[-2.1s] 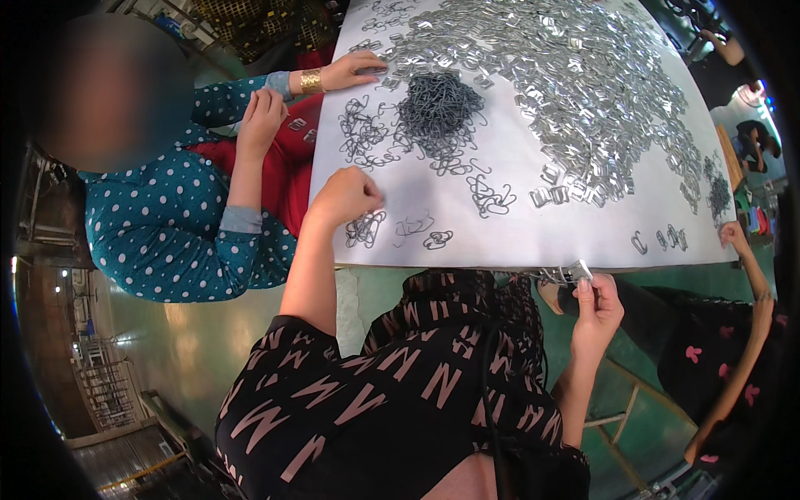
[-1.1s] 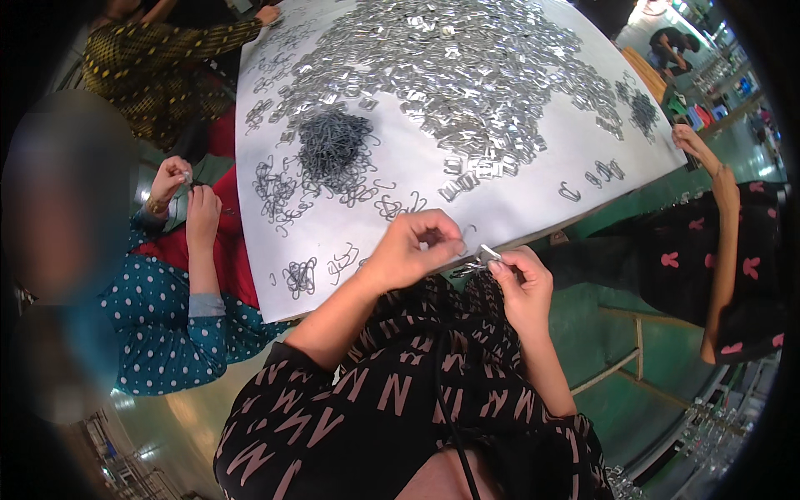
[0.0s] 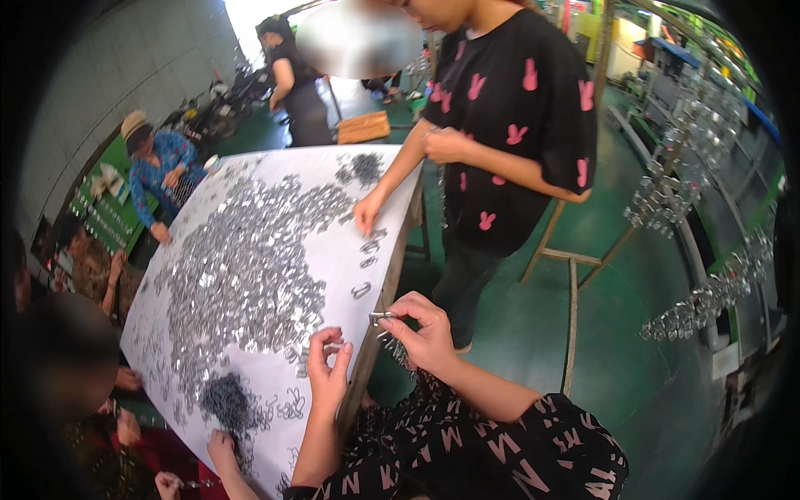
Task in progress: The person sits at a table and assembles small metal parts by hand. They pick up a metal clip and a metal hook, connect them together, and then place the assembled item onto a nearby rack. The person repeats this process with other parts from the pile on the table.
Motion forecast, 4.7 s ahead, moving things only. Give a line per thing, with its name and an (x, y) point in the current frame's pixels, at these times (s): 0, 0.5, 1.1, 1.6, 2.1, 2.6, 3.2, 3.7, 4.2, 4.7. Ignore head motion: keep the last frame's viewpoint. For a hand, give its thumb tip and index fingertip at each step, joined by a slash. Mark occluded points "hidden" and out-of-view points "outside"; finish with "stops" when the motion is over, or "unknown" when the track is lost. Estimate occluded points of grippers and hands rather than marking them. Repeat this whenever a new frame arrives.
long chain of metal clips and hooks: (391, 337) (522, 247) (706, 260) (721, 265) (711, 261) (727, 273) (719, 270) (710, 284) stops
short chain of metal clips and hooks: hidden hidden hidden hidden hidden hidden (625, 325) (616, 326) (451, 355) (365, 397)
dark wire hook: (433, 292) (595, 138) hidden hidden hidden hidden hidden hidden hidden hidden
left hand: (348, 346)/(335, 330) (350, 354)/(335, 340) (356, 358)/(345, 346) (355, 359)/(346, 348) (353, 357)/(344, 347) (352, 358)/(344, 348) (351, 358)/(344, 351) (351, 358)/(347, 352) (407, 375)/(405, 365) (362, 410)/(361, 405)
right hand: (384, 322)/(386, 316) (574, 176)/(575, 178) unknown

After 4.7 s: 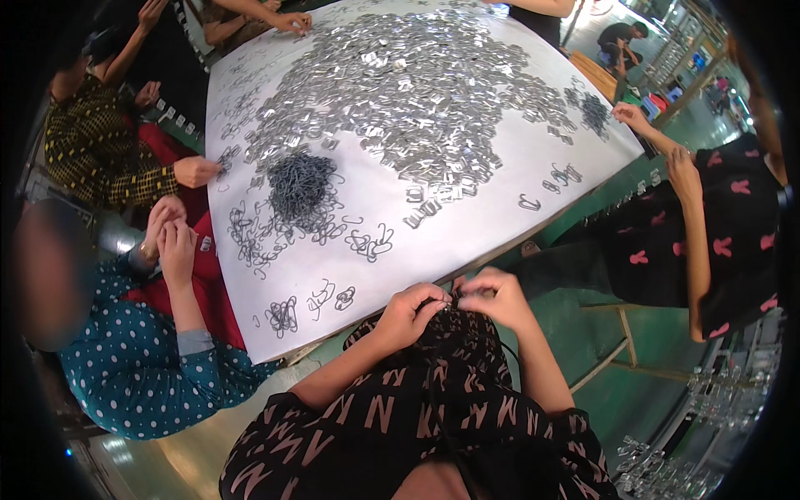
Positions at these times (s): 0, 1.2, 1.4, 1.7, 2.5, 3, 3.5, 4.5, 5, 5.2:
short chain of metal clips and hooks: (452, 296) (459, 272) (463, 271) (464, 260) (432, 263) (401, 265) (436, 266) (461, 267) (474, 259) (492, 265)
dark wire hook: hidden hidden hidden hidden (426, 246) (399, 242) (441, 254) (463, 255) hidden hidden
silver metal clip: (414, 220) (414, 220) (414, 220) (414, 220) (414, 220) (409, 218) (458, 235) (467, 241) (483, 245) (502, 259)
left hand: (440, 305)/(443, 300) (451, 291)/(450, 284) (413, 253)/(412, 250) (386, 235)/(381, 235) (422, 251)/(421, 247) (396, 248)/(394, 244) (436, 257)/(431, 252) (454, 260)/(448, 254) (463, 255)/(459, 242) (397, 142)/(374, 124)
right hand: (462, 302)/(465, 291) (466, 281)/(470, 277) (472, 278)/(474, 273) (470, 268)/(470, 263) (434, 265)/(436, 262) (411, 227)/(416, 210) (453, 244)/(450, 240) (471, 250)/(465, 248) (489, 251)/(489, 252) (510, 267)/(510, 267)

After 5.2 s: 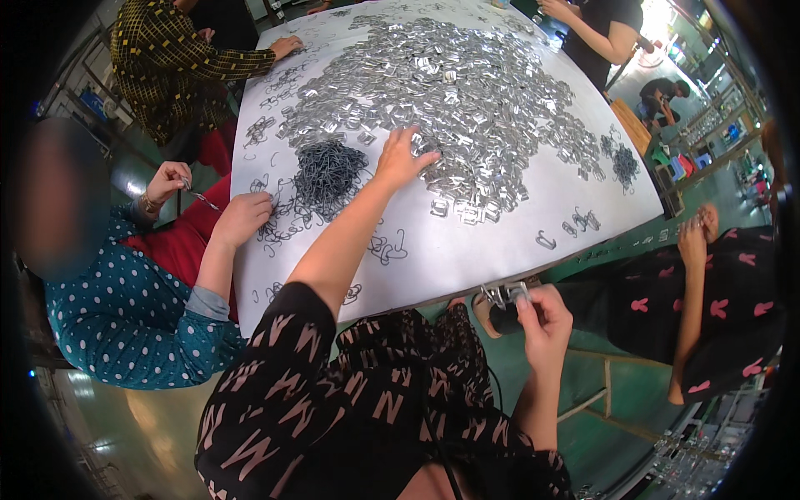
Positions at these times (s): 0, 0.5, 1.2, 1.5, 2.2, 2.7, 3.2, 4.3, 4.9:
short chain of metal clips and hooks: (504, 295) (505, 326) (475, 318) (475, 319) (471, 322) (467, 318) (470, 319) (469, 301) (465, 306)
silver metal clip: (516, 291) (509, 323) (482, 317) (480, 318) hidden hidden hidden hidden hidden
handful of silver metal clips: (419, 145) (449, 196) (437, 233) (437, 233) (437, 233) (437, 233) (437, 233) hidden hidden
dark wire hook: hidden hidden hidden (454, 272) (472, 317) (469, 316) (471, 315) hidden hidden
silver metal clip: hidden hidden hidden hidden (476, 245) (476, 245) (489, 254) (476, 299) (469, 303)
left hand: (436, 153)/(416, 130) (472, 226)/(464, 202) (374, 215)/(372, 215) (448, 280)/(449, 276) (466, 315)/(468, 310) (460, 320)/(461, 314) (463, 318)/(462, 311) (397, 257)/(394, 256) (458, 304)/(457, 299)
right hand: (520, 301)/(520, 301) (515, 332)/(514, 328) (483, 325)/(482, 319) (480, 327)/(481, 322) (467, 330)/(475, 324) (476, 271)/(490, 254) (483, 258)/(489, 247) (478, 309)/(491, 298) (466, 311)/(477, 293)

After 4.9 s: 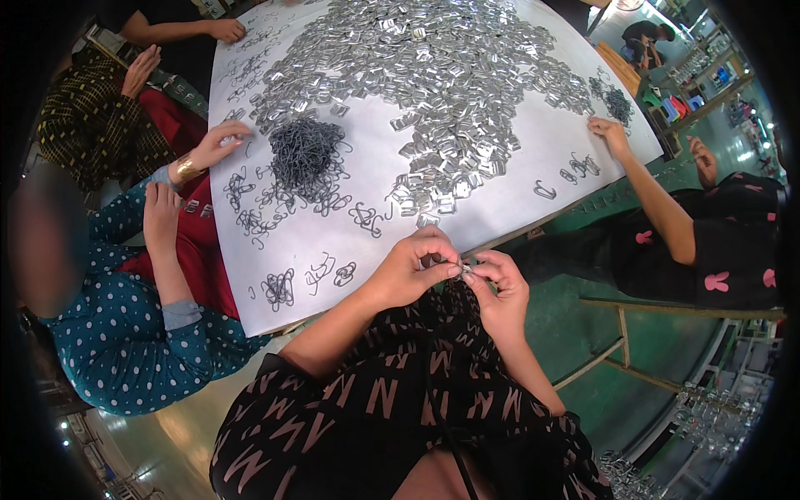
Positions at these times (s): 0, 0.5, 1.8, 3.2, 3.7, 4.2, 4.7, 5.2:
short chain of metal clips and hooks: (464, 270) (452, 290) (460, 258) (463, 258) (455, 266) (459, 272) (458, 276) (461, 257)
dark wire hook: (459, 262) (454, 287) (456, 259) hidden hidden hidden hidden hidden
silver metal clip: (428, 220) (428, 220) (466, 244) (469, 254) (462, 259) hidden hidden hidden
silver metal clip: hidden hidden (444, 205) (444, 205) (444, 205) (444, 205) (445, 209) (461, 236)
left hand: (456, 269)/(455, 265) (449, 289)/(449, 284) (453, 268)/(447, 263) (364, 227)/(364, 226) (447, 260)/(446, 252) (452, 270)/(449, 264) (452, 271)/(448, 266) (449, 262)/(445, 255)
right hand: (466, 276)/(475, 255) (434, 245)/(440, 224) (471, 249)/(476, 242) (477, 260)/(480, 254) (465, 264)/(465, 256) (459, 237)/(465, 221) (451, 220)/(451, 208) (468, 242)/(461, 239)

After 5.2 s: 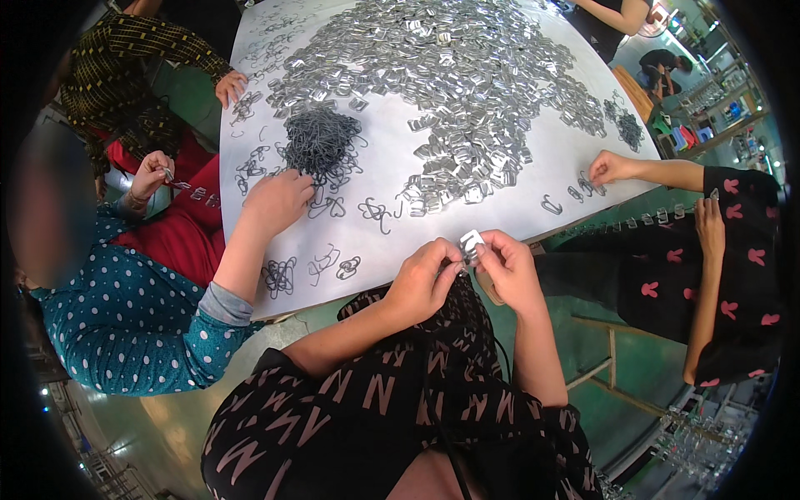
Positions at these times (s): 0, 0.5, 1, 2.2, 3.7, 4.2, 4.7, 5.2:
short chain of metal clips and hooks: (468, 262) (465, 263) (467, 267) (462, 280) (481, 271) (472, 274) stops
silver metal clip: (471, 242) (473, 258) (476, 261) hidden hidden hidden hidden hidden
silver metal clip: hidden hidden (475, 194) (477, 194) (494, 262) (486, 270) stops
left hand: (456, 267)/(453, 259) (413, 240)/(410, 237) (380, 223)/(374, 223) (458, 278)/(456, 272) (465, 283)/(467, 275) (440, 265)/(444, 257) (364, 207)/(364, 207) (371, 209)/(378, 198)
right hand: (476, 248)/(470, 245) (480, 265)/(481, 266) (481, 269)/(477, 269) (472, 203)/(482, 181) (488, 280)/(496, 239) (492, 283)/(495, 254) (494, 280)/(500, 254) (487, 279)/(499, 247)

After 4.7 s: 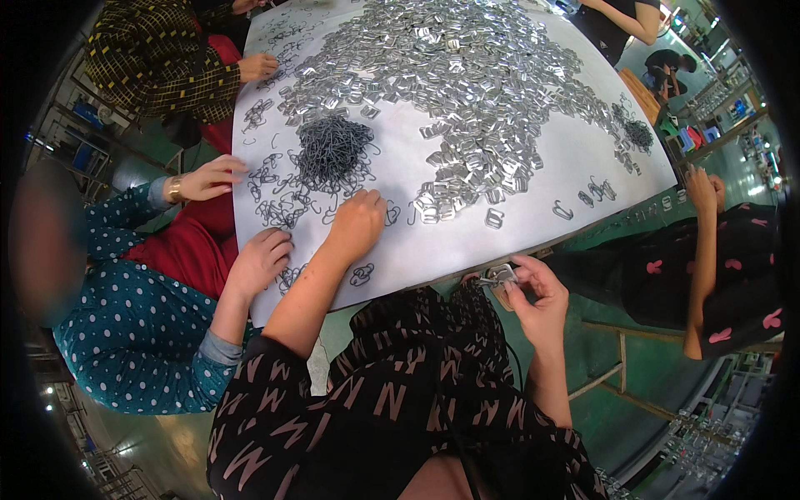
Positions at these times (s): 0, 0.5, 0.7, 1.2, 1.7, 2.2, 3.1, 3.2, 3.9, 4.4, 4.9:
short chain of metal clips and hooks: (491, 276) (486, 277) (481, 277) (483, 281) (480, 289) (476, 280) (488, 266) (489, 265) (480, 268) stops
dark wire hook: hidden (392, 209) (444, 236) (484, 269) (483, 280) (478, 267) hidden hidden hidden hidden hidden
silver metal clip: (494, 219) (494, 219) (494, 219) (494, 219) (493, 218) (484, 244) (497, 261) (498, 259) (486, 261) (484, 260) hidden
left hand: (376, 214)/(376, 215) (384, 217)/(391, 206) (430, 245)/(431, 238) (478, 277)/(479, 272) (476, 284)/(477, 278) (471, 270)/(470, 262) (389, 213)/(391, 211) (388, 213)/(391, 212) (468, 265)/(467, 260) stops
right hand: (507, 285)/(512, 259) (500, 284)/(511, 253) (494, 285)/(507, 253) (490, 284)/(503, 252) (487, 240)/(500, 219) (490, 256)/(489, 249) (505, 269)/(503, 266) (505, 267)/(503, 264) (491, 270)/(490, 265) (487, 271)/(490, 269) (489, 257)/(494, 247)

